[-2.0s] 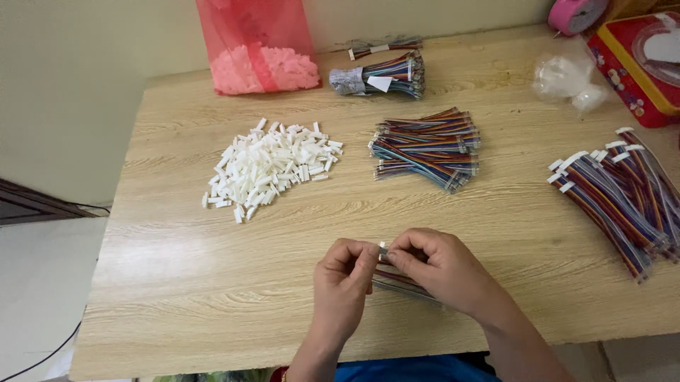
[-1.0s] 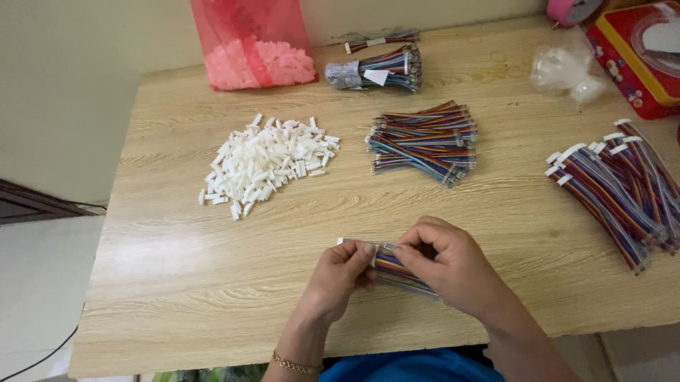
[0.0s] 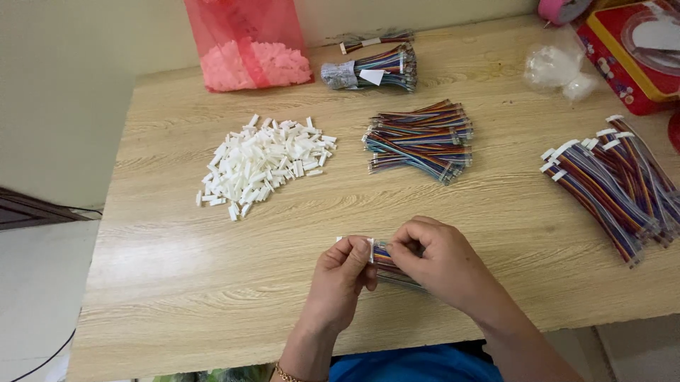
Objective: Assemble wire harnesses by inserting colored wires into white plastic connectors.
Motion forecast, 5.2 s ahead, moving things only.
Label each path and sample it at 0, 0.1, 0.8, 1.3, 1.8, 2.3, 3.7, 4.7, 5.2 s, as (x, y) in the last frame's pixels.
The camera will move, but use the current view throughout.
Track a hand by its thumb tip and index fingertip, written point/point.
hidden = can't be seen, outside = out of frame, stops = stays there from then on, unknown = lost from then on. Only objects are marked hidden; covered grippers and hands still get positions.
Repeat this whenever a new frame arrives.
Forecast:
colored wire harness with white connector: (384, 256) (384, 256) (385, 254) (386, 253) (390, 254) (385, 252) (380, 235) stops
bunch of colored wires: hidden hidden hidden hidden hidden hidden (354, 211) (377, 226) (386, 235)
left hand: (361, 241)/(372, 249) (363, 241)/(375, 249) (367, 243)/(378, 248) (372, 246)/(382, 245) (376, 248)/(383, 248) (367, 248)/(374, 252) (384, 236)/(392, 237) (314, 212)/(325, 212) (343, 221)/(348, 228)
right hand: (391, 249)/(396, 252) (391, 249)/(396, 252) (393, 250)/(398, 249) (391, 251)/(398, 253) (391, 250)/(400, 252) (379, 250)/(384, 249) (405, 228)/(396, 233) (428, 239)/(423, 249) (404, 240)/(399, 228)

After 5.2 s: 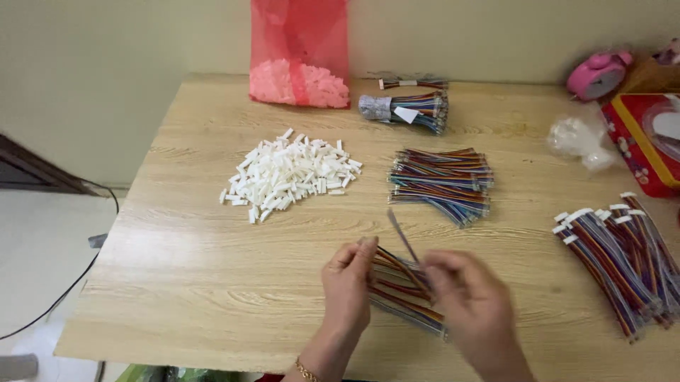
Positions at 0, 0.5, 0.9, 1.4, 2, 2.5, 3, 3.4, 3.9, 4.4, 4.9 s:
bunch of colored wires: (412, 265) (414, 267) (416, 269) (413, 271) (435, 271) (435, 271) (438, 292) (452, 294) (455, 296) stops
left hand: (371, 243)/(374, 251) (393, 261)/(399, 257) (397, 266)/(404, 260) (394, 267)/(402, 267) (351, 201)/(348, 193) (347, 206)/(343, 204) (385, 270)/(392, 252) (384, 273)/(396, 256) (387, 276)/(400, 259) stops
right hand: (432, 273)/(427, 261) (403, 270)/(393, 260) (406, 273)/(397, 272) (407, 277)/(397, 275) (422, 271)/(417, 273) (423, 269)/(418, 274) (417, 288)/(414, 295) (415, 294)/(421, 300) (415, 294)/(423, 300) stops

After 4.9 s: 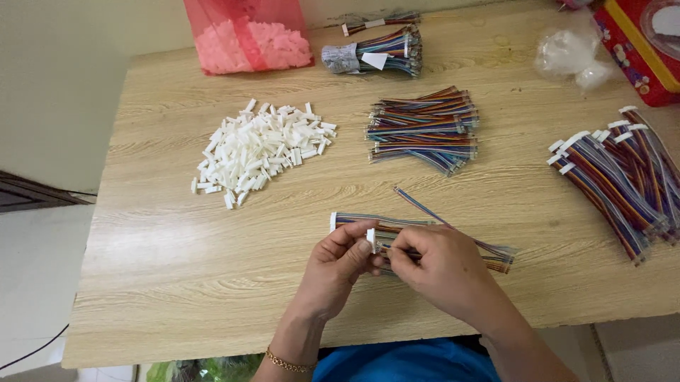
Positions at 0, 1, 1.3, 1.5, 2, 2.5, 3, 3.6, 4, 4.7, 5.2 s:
bunch of colored wires: (436, 249) (435, 251) (438, 251) (439, 250) (441, 250) (441, 250) (444, 250) (446, 249) (446, 249) (388, 235) (372, 224)
white plastic connector: (371, 240) (373, 242) (376, 242) (376, 241) (376, 241) (378, 244) (380, 243) (382, 242) (384, 245) (332, 223) hidden
left hand: (366, 243)/(376, 225) (368, 245)/(378, 226) (372, 245)/(382, 227) (370, 244)/(380, 226) (371, 245)/(380, 227) (373, 247)/(383, 229) (379, 250)/(385, 232) (380, 248)/(387, 232) (380, 251)/(386, 237) (325, 229)/(327, 211) (389, 242)/(376, 229)
right hand: (392, 255)/(404, 258) (393, 256)/(398, 257) (392, 257)/(403, 258) (393, 256)/(402, 263) (396, 256)/(402, 260) (396, 256)/(402, 256) (394, 253)/(402, 257) (395, 252)/(397, 251) (394, 254)/(404, 259) (434, 242)/(431, 243) (414, 235)/(413, 241)

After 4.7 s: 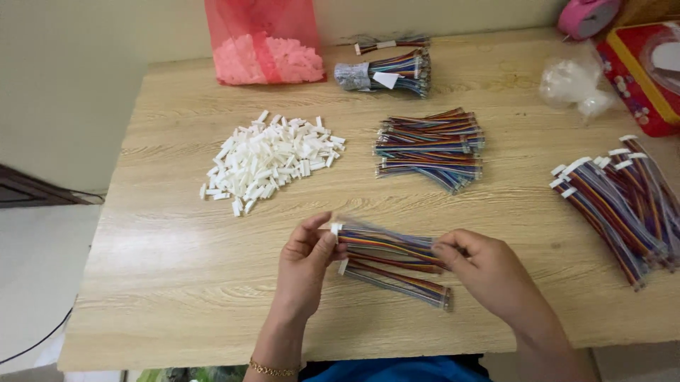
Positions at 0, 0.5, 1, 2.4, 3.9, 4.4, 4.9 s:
bunch of colored wires: (391, 243) (375, 232) (358, 236) (382, 239) (405, 257) stops
left hand: (330, 236)/(332, 218) (393, 250)/(380, 237) (399, 251)/(402, 251) (334, 226)/(340, 227) (380, 247)/(386, 249) (382, 248)/(390, 251) (385, 250)/(391, 249)
right hand: (436, 251)/(433, 253) (417, 244)/(415, 250) (415, 250)/(408, 257) (440, 251)/(435, 252) (401, 257)/(402, 261) (395, 253)/(397, 251) (397, 253)/(400, 257)

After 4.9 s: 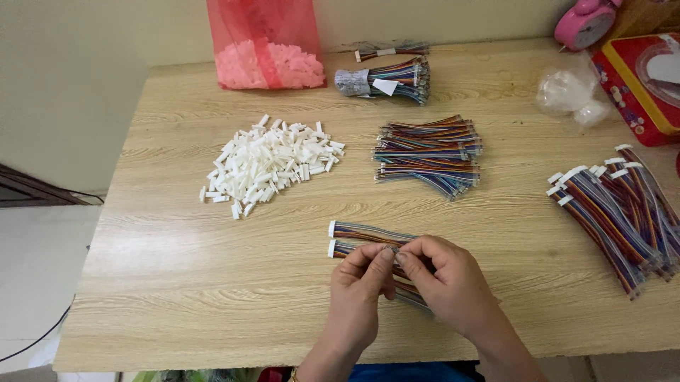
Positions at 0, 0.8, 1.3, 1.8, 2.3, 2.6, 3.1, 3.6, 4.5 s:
left hand: (387, 254)/(394, 253) (381, 251)/(387, 256) (369, 253)/(369, 243) (370, 252)/(379, 263) (369, 247)/(379, 258) (369, 247)/(379, 259) (370, 248)/(380, 258) (375, 250)/(388, 257) (378, 256)/(388, 257)

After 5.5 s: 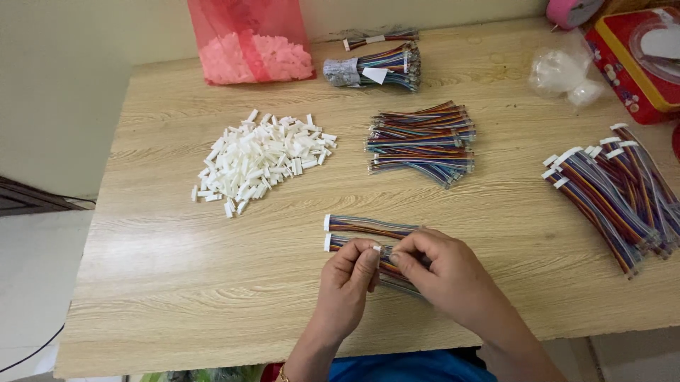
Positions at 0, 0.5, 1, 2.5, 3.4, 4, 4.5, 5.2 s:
bunch of colored wires: (397, 263) (399, 262) (401, 262) (407, 263) (404, 262) (387, 254) (390, 244) (398, 249)
white plastic connector: (377, 253) (378, 254) (380, 254) (375, 257) (374, 256) (358, 246) (354, 239) hidden
left hand: (373, 253)/(382, 254) (373, 254)/(382, 253) (377, 252)/(384, 253) (372, 250)/(379, 258) (371, 252)/(377, 257) (355, 243)/(362, 251) (352, 239)/(356, 242) (360, 250)/(355, 234)
right hand: (396, 258)/(400, 260) (395, 256)/(401, 259) (395, 256)/(403, 257) (379, 255)/(389, 257) (380, 253)/(384, 256) (371, 248)/(378, 247) (382, 210)/(389, 212) (445, 156)/(444, 141)

